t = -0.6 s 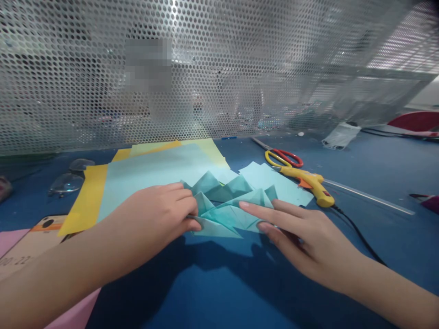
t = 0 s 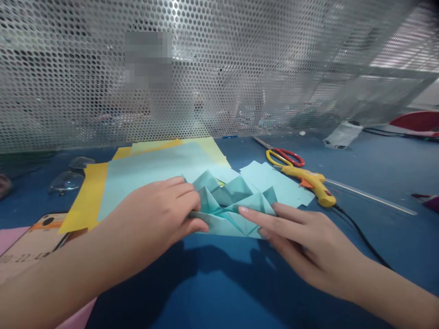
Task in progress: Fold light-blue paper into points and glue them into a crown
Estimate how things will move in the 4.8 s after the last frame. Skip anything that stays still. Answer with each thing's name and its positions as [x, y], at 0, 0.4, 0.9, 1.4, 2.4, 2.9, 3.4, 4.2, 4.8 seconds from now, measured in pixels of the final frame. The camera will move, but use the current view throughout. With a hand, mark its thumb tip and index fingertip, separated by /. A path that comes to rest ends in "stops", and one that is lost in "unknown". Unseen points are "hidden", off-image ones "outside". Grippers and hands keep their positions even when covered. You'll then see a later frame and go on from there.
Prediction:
light-blue paper crown: [230, 206] [232, 207] [230, 211] [228, 206] [233, 212] [248, 210] [241, 216] [239, 217] [237, 220]
left hand: [205, 224]/[188, 223] [208, 221]/[192, 223] [207, 218]/[199, 228] [207, 220]/[219, 215] [227, 259]/[239, 275] [254, 260]/[228, 229] [260, 271]/[255, 262] [253, 255]/[252, 258] [252, 259]/[251, 265]
right hand: [270, 228]/[240, 209] [272, 232]/[240, 215] [277, 242]/[241, 225] [268, 240]/[237, 235] [254, 256]/[246, 261] [260, 254]/[266, 267] [250, 269]/[252, 271] [257, 242]/[261, 241] [257, 258]/[256, 266]

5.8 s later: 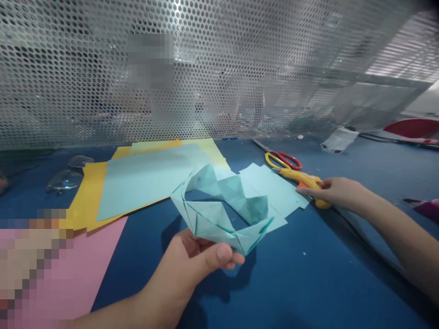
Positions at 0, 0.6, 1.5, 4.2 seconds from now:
light-blue paper crown: [222, 210] [211, 195] [211, 187] [201, 199]
yellow hot glue gun: [308, 182] [328, 153] [294, 218] [321, 234]
left hand: [241, 242]/[236, 235] [209, 213]/[206, 213] [216, 216]/[213, 214] [217, 216]/[199, 230]
right hand: [299, 187]/[321, 197] [308, 170]/[311, 177] [275, 221]/[286, 223] [287, 218]/[292, 222]

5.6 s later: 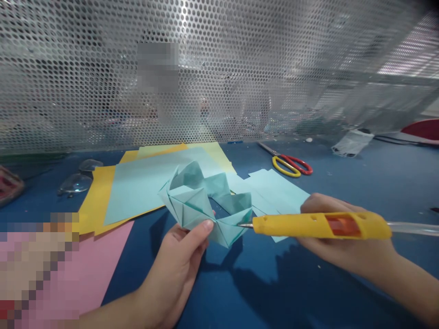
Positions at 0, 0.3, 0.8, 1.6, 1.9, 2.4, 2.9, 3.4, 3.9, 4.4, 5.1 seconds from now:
light-blue paper crown: [207, 205] [206, 204] [206, 205] [205, 204] [206, 205] [208, 206] [208, 206] [236, 234] [262, 249] [260, 259] [277, 282]
yellow hot glue gun: [322, 226] [323, 222] [318, 225] [317, 224] [317, 225] [314, 216] [313, 193] [304, 184] [319, 170] [314, 173] [310, 175]
left hand: [220, 215]/[209, 218] [213, 218]/[201, 225] [211, 213]/[204, 200] [207, 213]/[200, 204] [211, 219]/[197, 200] [213, 219]/[204, 204] [202, 222]/[196, 205] [202, 214]/[208, 211] [218, 228]/[219, 202] [221, 243]/[215, 202] [250, 270]/[245, 223]
right hand: [294, 224]/[306, 224] [292, 220]/[304, 222] [293, 223]/[304, 224] [291, 221]/[304, 224] [291, 222]/[304, 224] [293, 223]/[297, 223] [306, 204]/[316, 207] [300, 199]/[313, 207] [308, 187]/[313, 191] [304, 189]/[310, 193] [300, 189]/[307, 193]

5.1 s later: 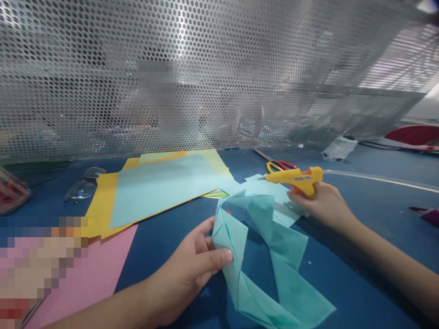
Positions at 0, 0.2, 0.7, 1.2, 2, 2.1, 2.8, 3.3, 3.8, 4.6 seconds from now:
light-blue paper crown: [264, 263] [263, 264] [265, 265] [261, 268] [261, 271] [260, 271] [257, 272] [250, 248] [256, 258] [227, 214]
yellow hot glue gun: [298, 179] [296, 179] [295, 180] [295, 179] [294, 179] [294, 179] [293, 180] [293, 180] [293, 180] [312, 177]
left hand: [243, 254]/[240, 220] [244, 255]/[242, 224] [243, 253]/[238, 232] [244, 272]/[244, 234] [242, 287]/[239, 228] [241, 292]/[237, 232] [241, 293]/[243, 243] [213, 216]/[228, 217] [240, 254]/[240, 236] [233, 230]/[228, 231]

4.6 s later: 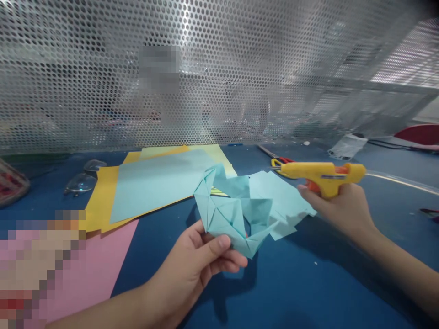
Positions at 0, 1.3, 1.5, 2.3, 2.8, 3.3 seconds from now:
light-blue paper crown: [233, 212] [208, 187] [206, 187] [208, 187] [212, 187] [216, 188]
yellow hot glue gun: [324, 175] [338, 255] [330, 250] [324, 247] [325, 245] [330, 250]
left hand: [241, 230]/[233, 230] [241, 240]/[227, 235] [239, 236]/[228, 230] [237, 231]/[228, 227] stops
right hand: [302, 187]/[311, 195] [298, 231]/[290, 221] [297, 228]/[282, 218] [304, 229]/[285, 218] [303, 229]/[284, 216] [307, 230]/[283, 217]

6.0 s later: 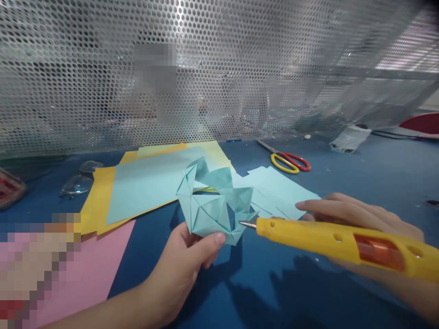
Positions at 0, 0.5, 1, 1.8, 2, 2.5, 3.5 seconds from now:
light-blue paper crown: [215, 202] [215, 202] [214, 204] [218, 211] [219, 211] [219, 212] [221, 214]
yellow hot glue gun: [348, 245] [351, 241] [353, 238] [354, 228] [347, 218] [342, 212] [337, 211]
left hand: [230, 229]/[212, 240] [224, 228]/[218, 230] [233, 230]/[225, 228] [234, 238]/[225, 236] [234, 239]/[223, 243] [233, 237]/[223, 239] [235, 236]/[225, 225]

